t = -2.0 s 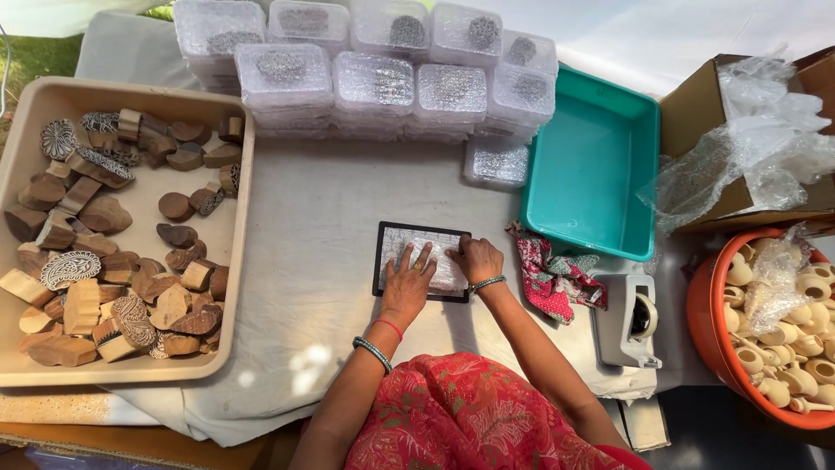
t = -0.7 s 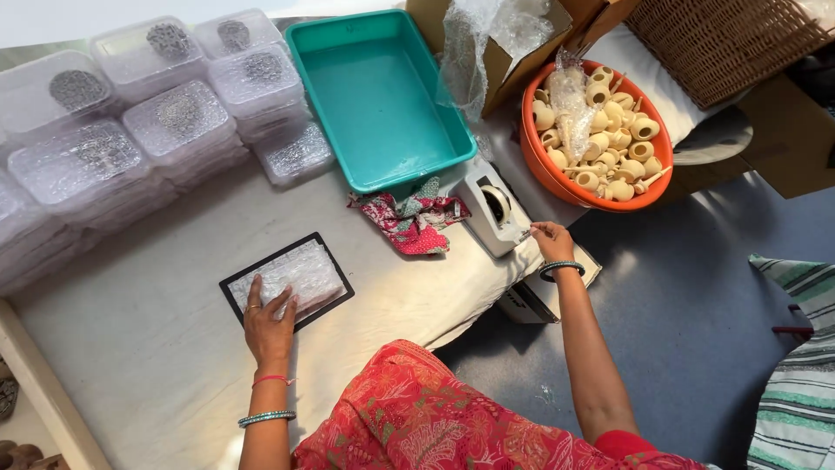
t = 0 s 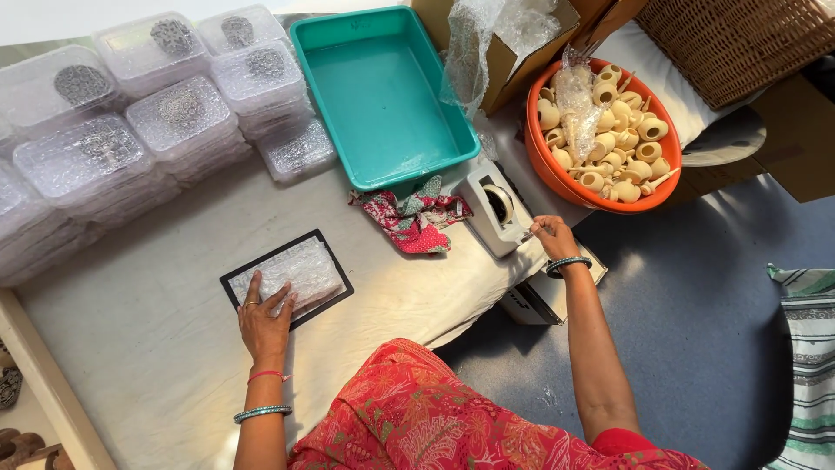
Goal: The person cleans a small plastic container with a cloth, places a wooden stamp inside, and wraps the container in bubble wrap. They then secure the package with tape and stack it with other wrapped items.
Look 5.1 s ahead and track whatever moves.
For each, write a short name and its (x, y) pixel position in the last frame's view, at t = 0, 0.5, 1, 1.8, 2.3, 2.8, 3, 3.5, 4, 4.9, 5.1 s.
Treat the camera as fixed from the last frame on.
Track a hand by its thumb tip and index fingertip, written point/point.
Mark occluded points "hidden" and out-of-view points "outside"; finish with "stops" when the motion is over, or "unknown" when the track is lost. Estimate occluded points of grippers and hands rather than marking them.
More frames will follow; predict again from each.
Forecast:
bubble-wrapped plastic container: (299, 275) (297, 279) (292, 281) (292, 294) (290, 292) (287, 291) (288, 291) (287, 290) (288, 290) (280, 286) (283, 284)
strip of clear tape: (530, 232) (524, 248) (513, 270) (296, 289) (300, 284) (288, 294) (292, 292) (298, 293) hidden hidden hidden
left hand: (296, 297)/(290, 287) (293, 298)/(287, 289) (291, 297)/(285, 286) (297, 307)/(293, 293) (299, 328)/(297, 305) (303, 329)/(294, 305) (303, 329)/(293, 305) (296, 333)/(293, 304) (295, 333)/(293, 305) (282, 307)/(252, 292) (296, 319)/(292, 301)
right hand: (533, 226)/(534, 228) (527, 244)/(532, 255) (509, 267)/(517, 274) (305, 282)/(303, 277) (304, 280)/(304, 278) (286, 292)/(302, 293) (289, 294)/(304, 292) (301, 291)/(307, 282) (304, 295)/(325, 272) (346, 273)/(353, 254) (393, 270)/(397, 256)

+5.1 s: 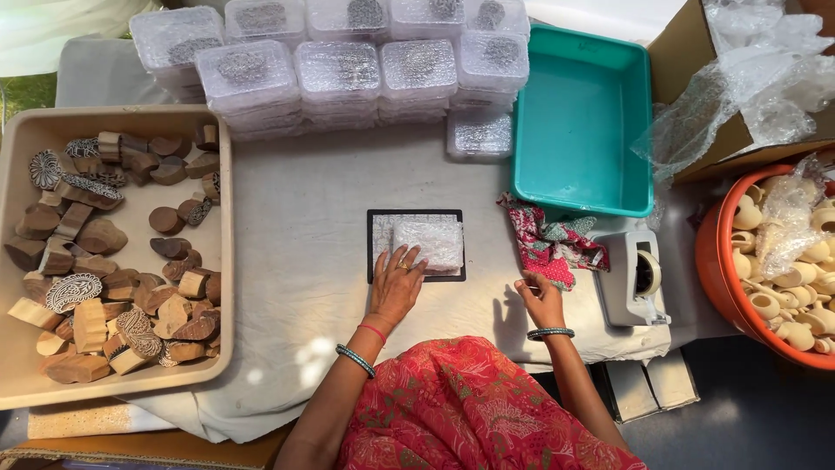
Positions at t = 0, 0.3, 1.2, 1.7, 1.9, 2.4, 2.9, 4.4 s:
bubble-wrapped plastic container: (427, 244) (432, 249) (440, 242) (439, 244) (444, 242) (438, 247) (434, 246) (443, 232)
strip of clear tape: hidden hidden (656, 314) (651, 327) (605, 311) (478, 266) (434, 255) hidden
left hand: (421, 278)/(426, 261) (421, 283)/(428, 268) (423, 278)/(437, 262) (419, 279)/(434, 261) (423, 280)/(439, 261) (419, 283)/(436, 262) (418, 285)/(435, 263) (396, 221)/(409, 220)
right hand: (516, 283)/(523, 272) (603, 314)/(602, 312) (667, 310)/(666, 315) (655, 326)/(652, 334) (675, 345)/(679, 346) (483, 265)/(487, 268) (434, 256)/(439, 258) (470, 254)/(477, 220)

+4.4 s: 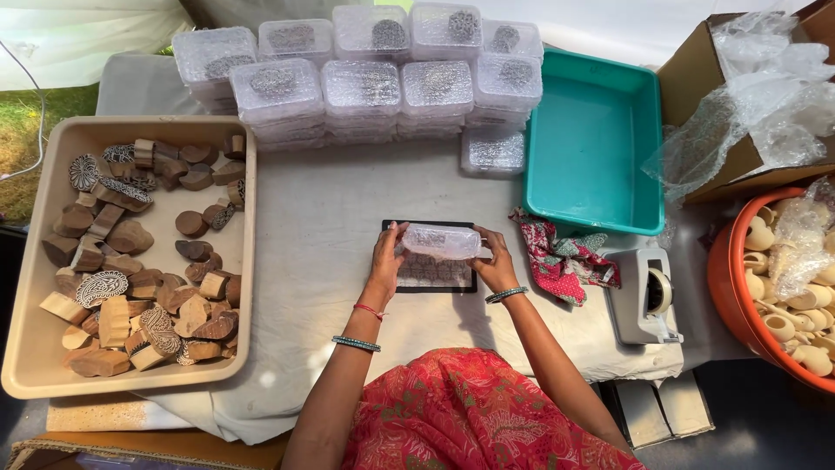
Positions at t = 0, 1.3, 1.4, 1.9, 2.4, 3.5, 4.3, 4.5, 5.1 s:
bubble-wrapped plastic container: (440, 240) (431, 252) (430, 244) (422, 257) (415, 271) (347, 28) (242, 24) (231, 25) (218, 39)
left hand: (394, 227)/(407, 227) (415, 247)/(388, 225) (414, 247)/(389, 226) (403, 250)/(405, 245) (396, 263)/(396, 257) (352, 290)/(368, 297) (370, 299)/(383, 308) (379, 301)/(390, 308) (386, 301)/(396, 309)
right hand: (467, 262)/(475, 229) (453, 241)/(470, 224) (450, 244)/(464, 234) (450, 251)/(454, 249) (441, 265)/(442, 279) (379, 33)/(384, 56) (278, 17)/(291, 39) (265, 18)/(281, 39) (258, 36)/(279, 40)

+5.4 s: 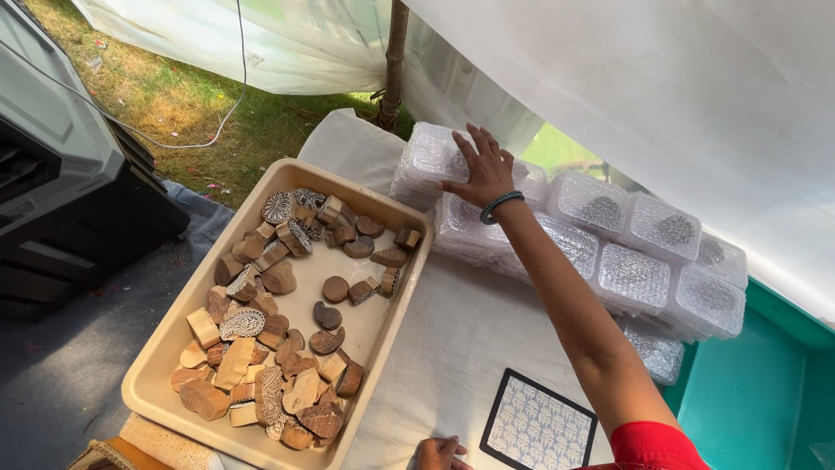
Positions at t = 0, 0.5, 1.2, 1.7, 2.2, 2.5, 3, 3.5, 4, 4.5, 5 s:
bubble-wrapped plastic container: (444, 153) (443, 151) (461, 152) stops
red patterned cloth: outside outside outside outside outside outside (678, 468) (668, 438) (667, 430) (667, 467) outside
empty clear plastic container: hidden hidden hidden hidden hidden hidden outside outside outside outside (541, 428)
left hand: (456, 438)/(461, 453) (460, 441)/(466, 456) (452, 415)/(460, 429) (452, 428)/(458, 434) (448, 427)/(449, 420) (466, 459)/(452, 436) outside outside outside outside (490, 438)/(516, 407)
right hand: (437, 189)/(456, 134) (432, 178)/(449, 134) (525, 413)/(529, 392) outside outside outside unknown

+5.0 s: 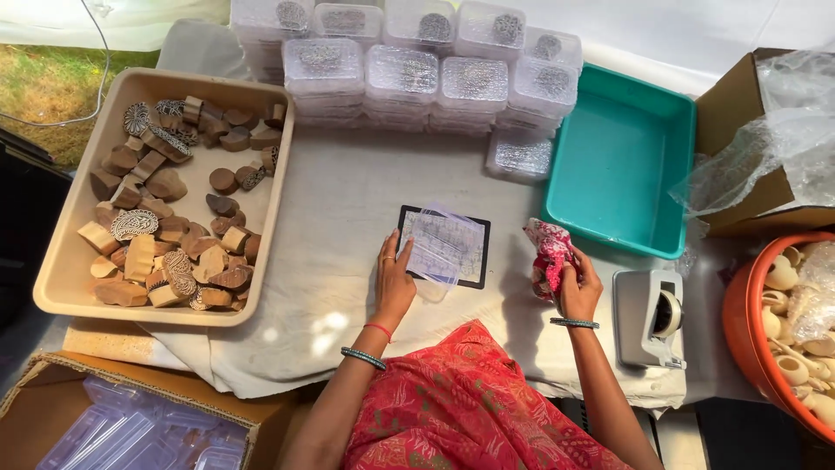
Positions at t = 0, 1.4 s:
red patterned cloth: (549, 256) (441, 245)
empty clear plastic container: (441, 251) (457, 256)
left hand: (404, 274)/(417, 242) (412, 239)/(425, 234)
right hand: (568, 263)/(570, 246) (423, 269)/(418, 254)

